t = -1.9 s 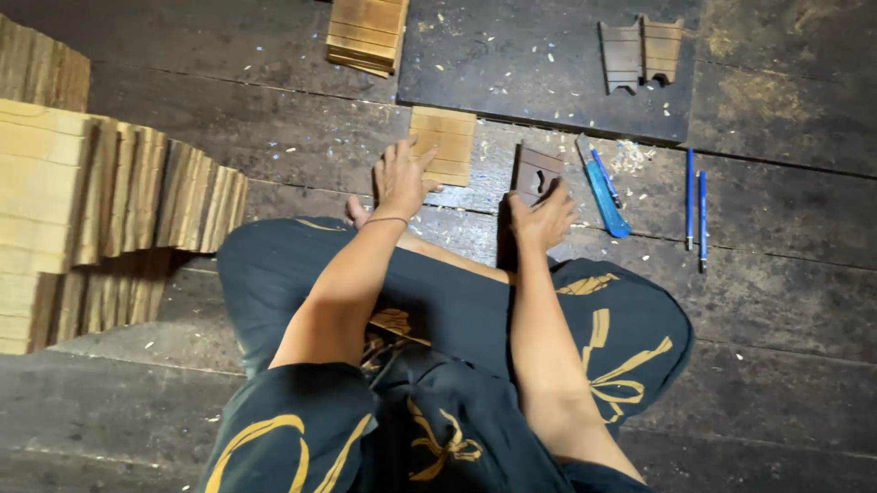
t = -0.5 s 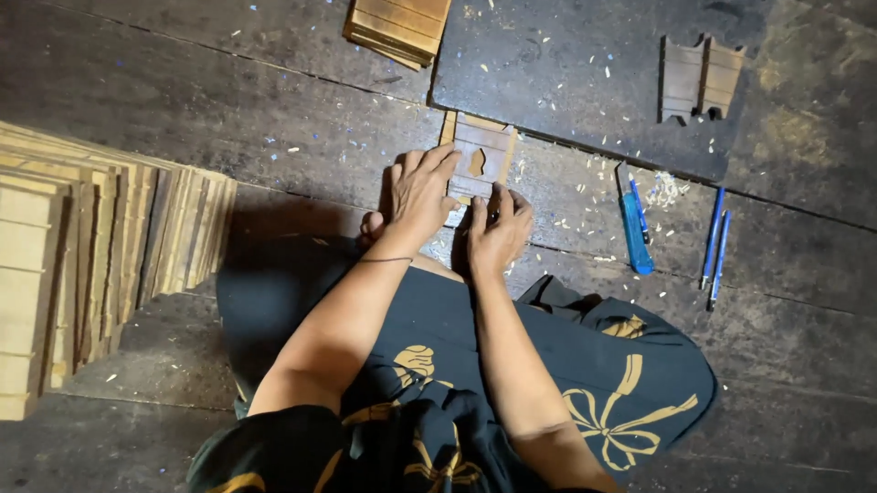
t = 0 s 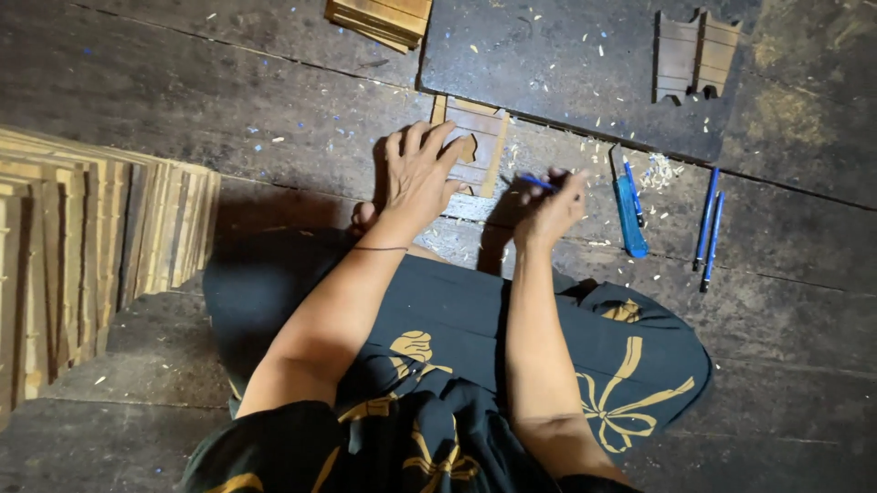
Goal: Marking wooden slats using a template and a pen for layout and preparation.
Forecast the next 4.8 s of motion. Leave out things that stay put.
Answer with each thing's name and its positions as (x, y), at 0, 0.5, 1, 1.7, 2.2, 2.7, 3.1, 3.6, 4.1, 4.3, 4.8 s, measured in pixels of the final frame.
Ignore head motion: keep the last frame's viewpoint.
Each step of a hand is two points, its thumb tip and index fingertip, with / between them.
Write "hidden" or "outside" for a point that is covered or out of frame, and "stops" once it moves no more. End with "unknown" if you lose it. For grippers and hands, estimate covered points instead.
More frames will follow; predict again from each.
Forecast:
blue pen: (541, 183) (525, 134) (497, 232) (514, 189) (467, 214) (462, 213) (458, 212) (453, 211) (513, 138) (490, 121) (485, 110)
left hand: (464, 185)/(464, 143) (465, 183)/(463, 139) (461, 184)/(461, 140) (458, 181)/(460, 137) (467, 110)/(459, 114) (459, 138)/(513, 30) (455, 122)/(517, 28) (453, 99)/(507, 44) (454, 182)/(461, 136) stops
right hand: (590, 169)/(557, 172) (518, 131)/(526, 124) (483, 231)/(485, 231) (502, 180)/(501, 180) (463, 227)/(469, 214) (429, 164)/(434, 137) (435, 155)/(438, 139) (461, 234)/(451, 208) (511, 135)/(517, 130) (487, 121)/(491, 114) (470, 108)/(476, 105)

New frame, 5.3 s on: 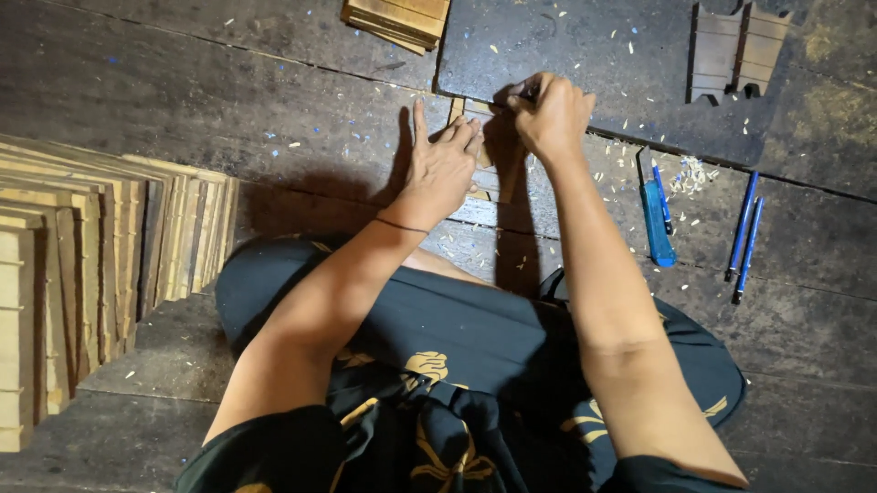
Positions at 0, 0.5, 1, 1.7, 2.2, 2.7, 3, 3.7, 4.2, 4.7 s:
blue pen: (521, 95) (545, 151) (499, 157) (505, 157) (503, 170) (509, 147) (506, 148) (499, 152) hidden hidden
left hand: (463, 171)/(473, 128) (476, 181)/(482, 133) (473, 182)/(480, 136) (466, 178)/(477, 135) (465, 180)/(479, 135) (464, 180)/(475, 130) (468, 183)/(481, 138) (473, 161)/(488, 140) (486, 167)/(490, 146) (483, 162)/(486, 141)
right hand: (520, 100)/(523, 102) (540, 145)/(539, 154) (493, 166)/(495, 159) (507, 169)/(509, 156) (504, 179)/(504, 169) (502, 160)/(503, 153) (502, 182)/(497, 166) (479, 176)/(488, 157) (465, 158)/(481, 144) (477, 154)/(480, 150)

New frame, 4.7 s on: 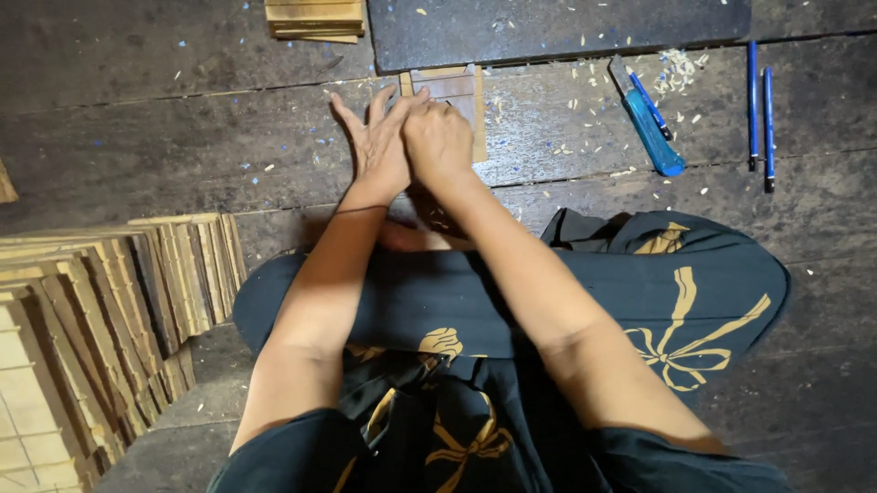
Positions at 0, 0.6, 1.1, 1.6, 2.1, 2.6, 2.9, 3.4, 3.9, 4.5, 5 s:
dark wooden template with cutout: (449, 110) (437, 110) (439, 108) (440, 107) (440, 108) (440, 108) (441, 96) (545, 115) (532, 108) (549, 118) (547, 119)
light tan wooden slat: (445, 114) (434, 112) (437, 109) (437, 107) (439, 108) (437, 108) (438, 97) (446, 84) (439, 146) outside (22, 436)
blue pen: hidden (454, 76) (471, 176) (433, 167) (429, 167) hidden hidden hidden hidden hidden hidden
left hand: (430, 125)/(430, 101) (436, 148)/(424, 98) (428, 144)/(425, 99) (429, 140)/(425, 95) (431, 142)/(424, 99) (430, 139)/(422, 98) (429, 129)/(414, 90) (497, 114)/(412, 57) (463, 194)/(393, 137) (140, 472)/outside (101, 415)/outside
right hand: (428, 118)/(430, 113) (444, 95)/(450, 92) (463, 182)/(463, 171) (438, 181)/(434, 171) (438, 186)/(432, 177) (458, 185)/(450, 175) (446, 152)/(447, 113) (544, 160)/(547, 127) (533, 161)/(538, 122) (537, 151)/(552, 127) (535, 155)/(550, 131)

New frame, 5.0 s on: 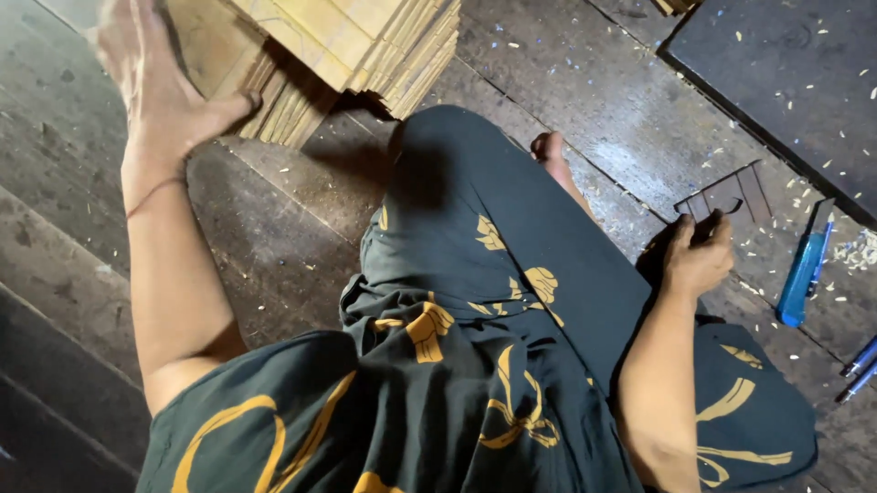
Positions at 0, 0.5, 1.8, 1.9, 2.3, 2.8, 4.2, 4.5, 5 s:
dark wooden template with cutout: (726, 203) (739, 220) (752, 227) (753, 227) (751, 221) (698, 168) (688, 143) stops
orange-brown wooden slat: hidden outside (686, 155) (684, 156) (705, 146) (706, 150) (704, 134) (704, 133) (709, 130)
blue pen: hidden hidden hidden hidden hidden hidden hidden (739, 236) (742, 153)
left hand: (265, 99)/outside (606, 120)/(611, 87) (625, 197)/(645, 137) (612, 194)/(645, 139) (641, 189)/(670, 129) (650, 161)/(681, 116) (651, 175)/(681, 122) (655, 180)/(690, 126) (659, 176)/(688, 121)
right hand: (688, 221)/(718, 213) (695, 235)/(725, 230) (699, 233)/(732, 235) (701, 233)/(734, 238) (700, 229)/(735, 234) (652, 201)/(689, 181) (657, 181)/(697, 171) (802, 233)/(746, 220) (747, 148)/(752, 146)

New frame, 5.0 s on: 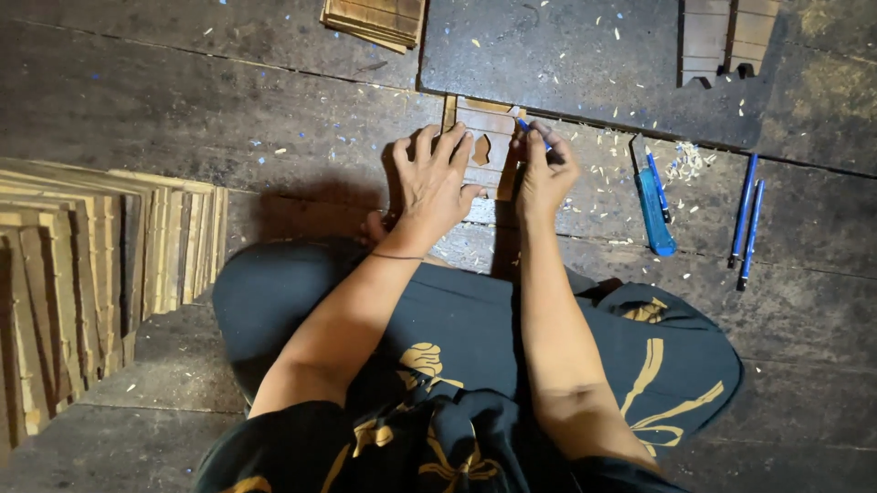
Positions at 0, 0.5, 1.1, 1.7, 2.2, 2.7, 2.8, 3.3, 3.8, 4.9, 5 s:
blue pen: (534, 134) (536, 124) (538, 178) (529, 200) (472, 211) (464, 127) hidden hidden hidden (543, 206) (543, 203)
left hand: (481, 190)/(470, 137) (480, 190)/(472, 138) (482, 188)/(472, 138) (479, 185)/(472, 134) (467, 113)/(463, 117) (464, 118)/(519, 3) (462, 116)/outside (465, 124)/outside (464, 108)/outside (475, 206)/(485, 153) (473, 198)/(483, 152)
right hand: (534, 130)/(539, 123) (529, 123)/(533, 114) (533, 173)/(534, 173) (514, 194)/(515, 196) (470, 229)/(474, 218) (445, 164)/(446, 134) (449, 154)/(448, 124) (443, 166)/(445, 137) (446, 164)/(443, 137) (537, 204)/(538, 198) (539, 204)/(539, 196)

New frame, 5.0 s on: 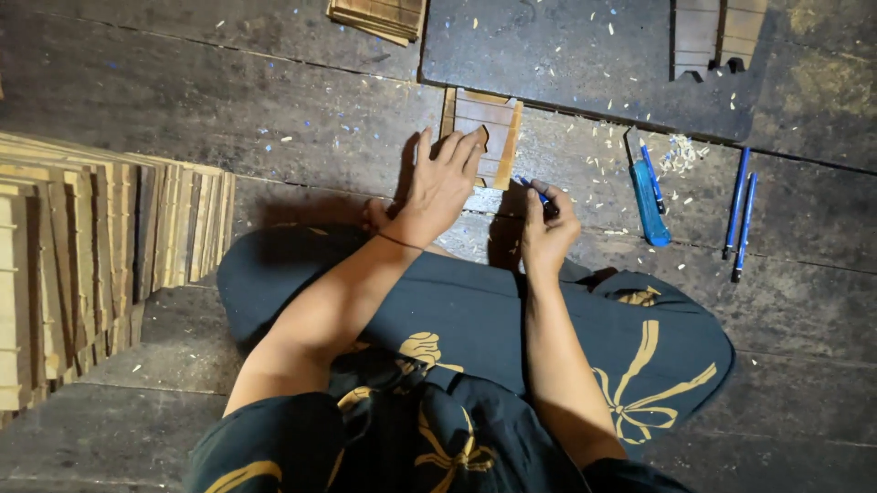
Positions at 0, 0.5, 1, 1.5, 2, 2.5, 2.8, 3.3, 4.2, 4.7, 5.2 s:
blue pen: (537, 193) (520, 129) (484, 94) (485, 85) (500, 75) (495, 98) (491, 114) (485, 143) (492, 148) (492, 145) (493, 156)
left hand: (469, 190)/(478, 145) (469, 182)/(478, 135) (469, 163)/(476, 134) (467, 155)/(471, 135) (460, 158)/(472, 123) (459, 160)/(471, 119) (460, 155)/(467, 114) (461, 167)/(475, 123) (460, 162)/(463, 118) stops
right hand: (533, 194)/(533, 186) (518, 131)/(524, 123) (478, 97)/(481, 92) (478, 87)/(481, 83) (492, 82)/(495, 81) (506, 79)/(509, 78) (501, 92)/(501, 84) (482, 149)/(483, 145) (491, 157)/(490, 146) (489, 150)/(489, 140) (489, 159)/(489, 151)

